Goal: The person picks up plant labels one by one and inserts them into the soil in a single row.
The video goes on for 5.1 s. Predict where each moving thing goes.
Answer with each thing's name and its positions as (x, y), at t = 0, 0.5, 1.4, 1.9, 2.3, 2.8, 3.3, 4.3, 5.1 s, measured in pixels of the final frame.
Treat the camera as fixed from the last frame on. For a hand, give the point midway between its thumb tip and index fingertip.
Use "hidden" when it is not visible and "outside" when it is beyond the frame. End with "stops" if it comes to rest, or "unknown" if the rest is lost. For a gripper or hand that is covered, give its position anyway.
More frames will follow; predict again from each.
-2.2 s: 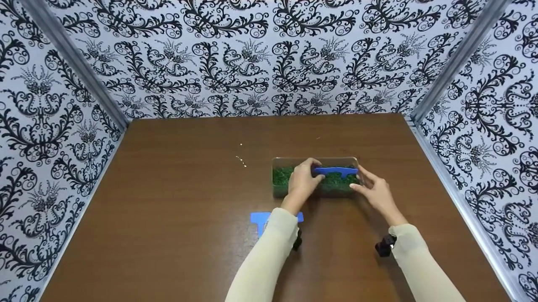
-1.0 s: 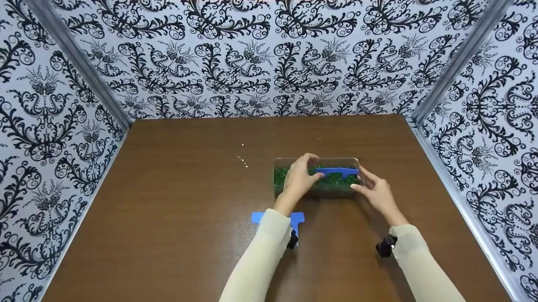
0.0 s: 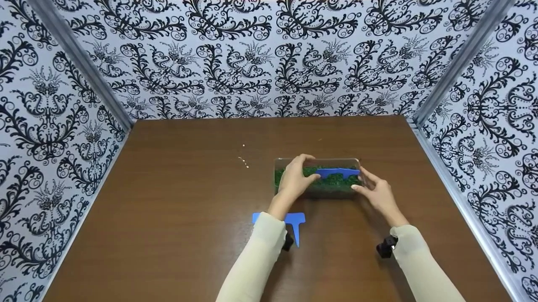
left hand: (319, 169) (317, 169) (313, 171) (310, 178) (306, 186) (305, 198) (301, 208) (297, 224) (295, 235)

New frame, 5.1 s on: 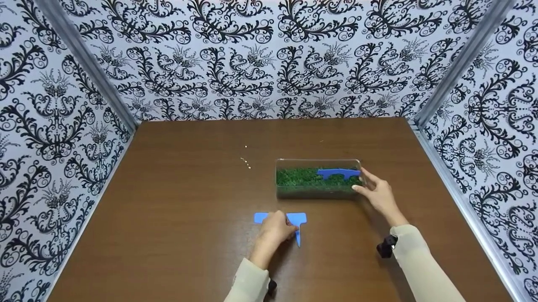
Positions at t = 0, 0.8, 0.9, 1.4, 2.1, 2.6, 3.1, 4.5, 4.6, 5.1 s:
blue T-shaped plant label: (297, 220) (297, 218) (297, 218) (298, 219) (296, 219) (302, 220) (305, 220) (304, 211) stops
left hand: (296, 234) (295, 230) (295, 229) (297, 234) (296, 236) (297, 234) (298, 234) (301, 224) stops

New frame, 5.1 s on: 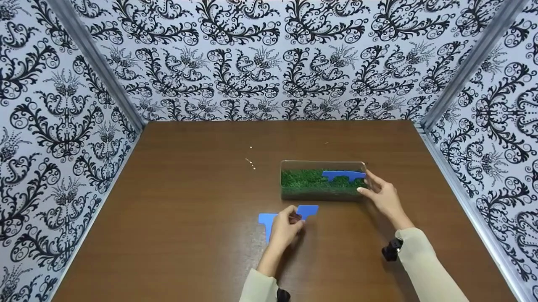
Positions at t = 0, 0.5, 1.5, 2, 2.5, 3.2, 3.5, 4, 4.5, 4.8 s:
blue T-shaped plant label: (307, 211) (306, 210) (305, 195) (304, 188) (304, 182) (306, 175) (307, 173) (310, 173) (313, 172) (314, 171)
left hand: (304, 223) (303, 219) (304, 203) (303, 195) (304, 190) (305, 183) (307, 180) (309, 179) stops

